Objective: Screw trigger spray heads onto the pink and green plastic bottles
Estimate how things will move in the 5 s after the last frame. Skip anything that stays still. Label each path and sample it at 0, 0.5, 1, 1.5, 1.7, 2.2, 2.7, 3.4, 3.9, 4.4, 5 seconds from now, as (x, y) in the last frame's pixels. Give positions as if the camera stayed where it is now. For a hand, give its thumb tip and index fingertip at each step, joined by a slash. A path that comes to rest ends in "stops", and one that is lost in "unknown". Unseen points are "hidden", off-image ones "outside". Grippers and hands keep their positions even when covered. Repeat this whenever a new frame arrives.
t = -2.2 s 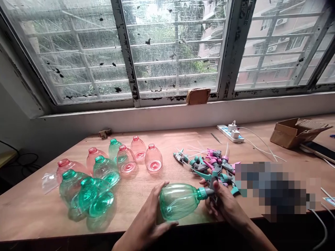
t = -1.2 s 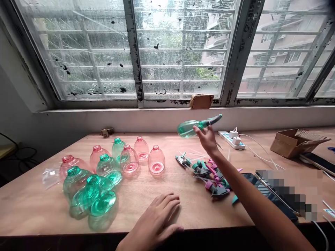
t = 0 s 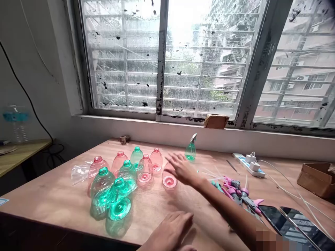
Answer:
pink plastic bottle: (170, 176) (191, 216) (189, 210) (188, 209) (183, 203) (166, 186) (167, 186) (174, 194) (181, 201) (179, 203) (192, 221)
left hand: outside/(199, 220) (190, 241)/(181, 198) (189, 232)/(182, 197) (188, 224)/(178, 193) (179, 204)/(172, 190) (160, 186)/(160, 184) (160, 185)/(160, 183) (167, 192)/(165, 183) (183, 214)/(175, 190) (187, 214)/(175, 190) (189, 236)/(190, 202)
right hand: (168, 167)/(166, 156) (202, 224)/(202, 201) (217, 202)/(217, 191) (228, 203)/(229, 186) (229, 208)/(229, 192) (239, 204)/(239, 192) (245, 205)/(242, 193) (252, 207)/(249, 196) (261, 208)/(253, 199) (263, 210)/(254, 205) (248, 206)/(240, 201)

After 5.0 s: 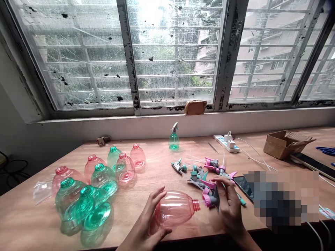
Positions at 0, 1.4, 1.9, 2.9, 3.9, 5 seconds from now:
pink plastic bottle: (175, 208) (173, 204) (174, 202) (175, 200) (176, 204) (178, 207)
pink and grey trigger spray head: (213, 199) (205, 194) (205, 191) (206, 191) (207, 191) (208, 192)
left hand: (167, 227)/(167, 194) (167, 221)/(160, 188) (163, 211)/(161, 188) (165, 217)/(159, 186) (160, 209)/(162, 189) (163, 211)/(163, 190)
right hand: (219, 185)/(213, 181) (200, 198)/(196, 189) (201, 196)/(197, 188) (202, 196)/(198, 191) (203, 196)/(200, 192) (200, 200)/(200, 193)

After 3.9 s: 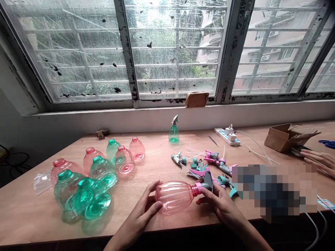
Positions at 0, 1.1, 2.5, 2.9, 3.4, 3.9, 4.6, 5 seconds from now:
left hand: (159, 200)/(160, 182) (162, 203)/(162, 182) (163, 209)/(163, 185) (167, 218)/(162, 184) (168, 217)/(162, 182) (168, 223)/(162, 183) (167, 220)/(161, 182) (165, 213)/(160, 182)

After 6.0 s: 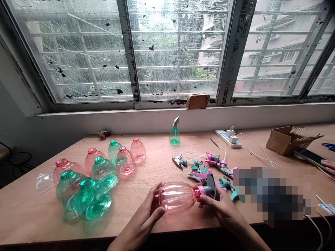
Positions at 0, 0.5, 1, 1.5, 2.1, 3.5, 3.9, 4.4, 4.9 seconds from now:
left hand: (163, 207)/(162, 184) (168, 220)/(162, 184) (168, 224)/(162, 184) (168, 223)/(162, 185) (168, 224)/(162, 184) (168, 220)/(163, 184) (167, 217)/(165, 186) (169, 222)/(164, 184) (169, 223)/(163, 183)

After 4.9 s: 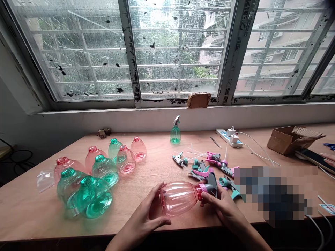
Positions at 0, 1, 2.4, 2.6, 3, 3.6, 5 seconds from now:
left hand: (169, 221)/(164, 182) (169, 224)/(163, 182) (169, 223)/(163, 182) (165, 211)/(162, 181) (168, 220)/(163, 182) (168, 217)/(163, 182) (165, 205)/(162, 180)

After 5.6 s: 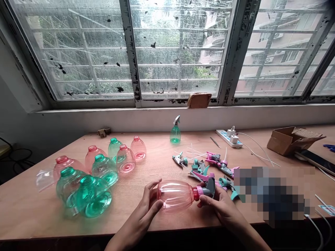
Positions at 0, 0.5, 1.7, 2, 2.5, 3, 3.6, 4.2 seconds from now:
left hand: (162, 199)/(161, 182) (166, 210)/(162, 180) (166, 214)/(163, 183) (162, 205)/(159, 180) (168, 214)/(161, 180) (164, 203)/(162, 182) (168, 216)/(161, 181) (161, 198)/(161, 182)

